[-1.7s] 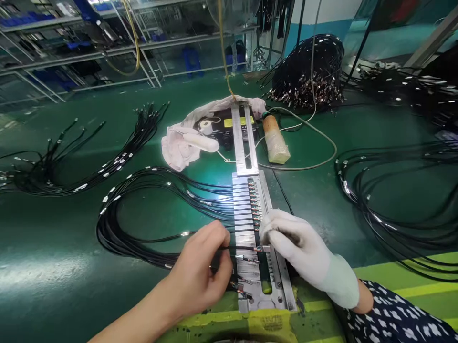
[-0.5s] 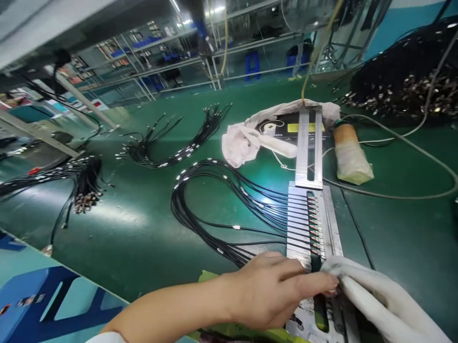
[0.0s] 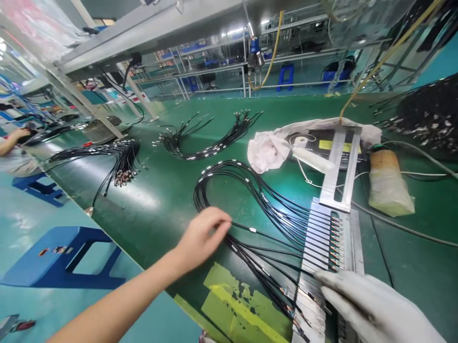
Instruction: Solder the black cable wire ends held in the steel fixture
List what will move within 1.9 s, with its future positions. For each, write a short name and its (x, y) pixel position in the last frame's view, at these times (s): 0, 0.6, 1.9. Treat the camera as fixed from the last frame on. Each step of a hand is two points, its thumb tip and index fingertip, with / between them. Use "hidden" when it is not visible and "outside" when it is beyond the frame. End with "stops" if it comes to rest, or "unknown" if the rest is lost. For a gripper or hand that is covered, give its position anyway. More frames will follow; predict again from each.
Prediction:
left hand: (229, 226)/(231, 225) (225, 248)/(228, 246) (188, 204)/(184, 203)
right hand: (326, 293)/(313, 279) (311, 272)/(307, 273) (269, 257)/(271, 265)

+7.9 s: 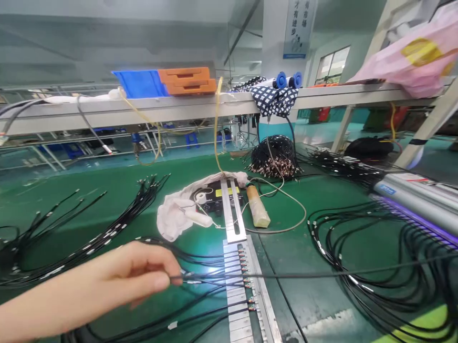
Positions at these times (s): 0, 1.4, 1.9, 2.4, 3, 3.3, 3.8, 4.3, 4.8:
left hand: (163, 281)/(164, 285) (353, 191)/(349, 175) unknown

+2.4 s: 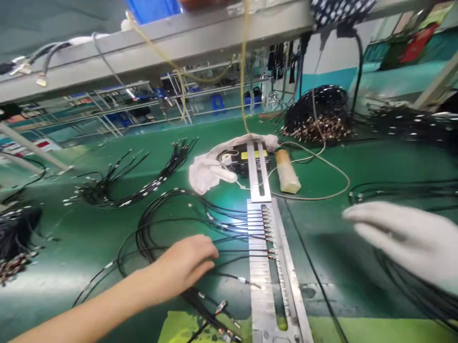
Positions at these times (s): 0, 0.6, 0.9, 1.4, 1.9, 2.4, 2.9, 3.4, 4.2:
left hand: (210, 260)/(215, 261) (242, 245)/(252, 237) (238, 251)/(252, 238) (230, 243)/(239, 241) (239, 280)/(245, 277) (211, 277)/(221, 272) (223, 277)/(229, 269) (251, 266)/(264, 259) (250, 273)/(266, 259)

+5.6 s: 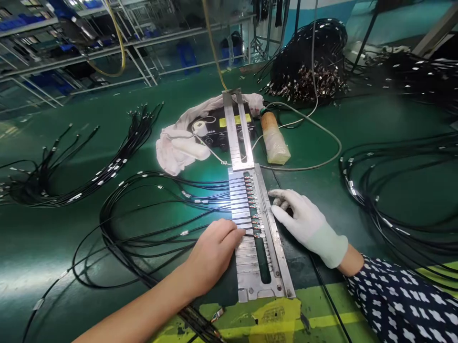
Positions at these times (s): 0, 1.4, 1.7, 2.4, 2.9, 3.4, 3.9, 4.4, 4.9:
bundle of black cables: (109, 233) (116, 244) (114, 246) (108, 222) stops
left hand: (238, 240)/(245, 236) outside/(195, 324) (190, 323)/(189, 327) (228, 253)/(237, 250) (224, 246)/(242, 239) (225, 250)/(241, 242) (216, 278)/(227, 265) (226, 256)/(245, 247) (230, 254)/(251, 246)
right hand: (275, 206)/(269, 196) (274, 212)/(268, 202) (274, 212)/(268, 202) (276, 214)/(269, 207) (276, 213)/(269, 205) (277, 212)/(269, 205) (279, 222)/(272, 215) stops

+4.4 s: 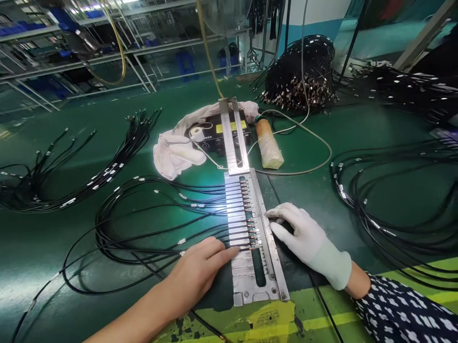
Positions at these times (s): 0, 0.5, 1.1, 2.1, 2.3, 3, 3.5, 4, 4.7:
left hand: (221, 260)/(240, 250) (226, 258)/(246, 249) (221, 270)/(242, 251) (214, 273)/(234, 263) (209, 271)/(230, 260) (210, 277)/(231, 259) (239, 306)/(244, 294) (155, 336)/(159, 334) (229, 214)/(235, 212)
right hand: (275, 223)/(267, 220) (274, 222)/(266, 218) (271, 222)/(265, 217) (266, 235)/(257, 226) (265, 235)/(256, 226) (263, 237)/(254, 226) (265, 234)/(258, 222) (265, 236)/(259, 224) (273, 218)/(266, 212)

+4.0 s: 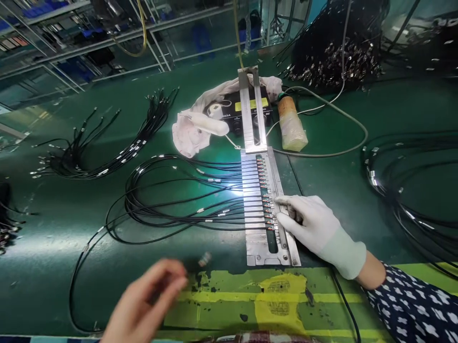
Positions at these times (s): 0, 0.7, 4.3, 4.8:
left hand: (180, 280)/(182, 280) (245, 190)/(251, 190) (90, 204)/(91, 210) (139, 159)/(133, 155)
right hand: (281, 213)/(276, 202) (291, 197)/(283, 192) unknown

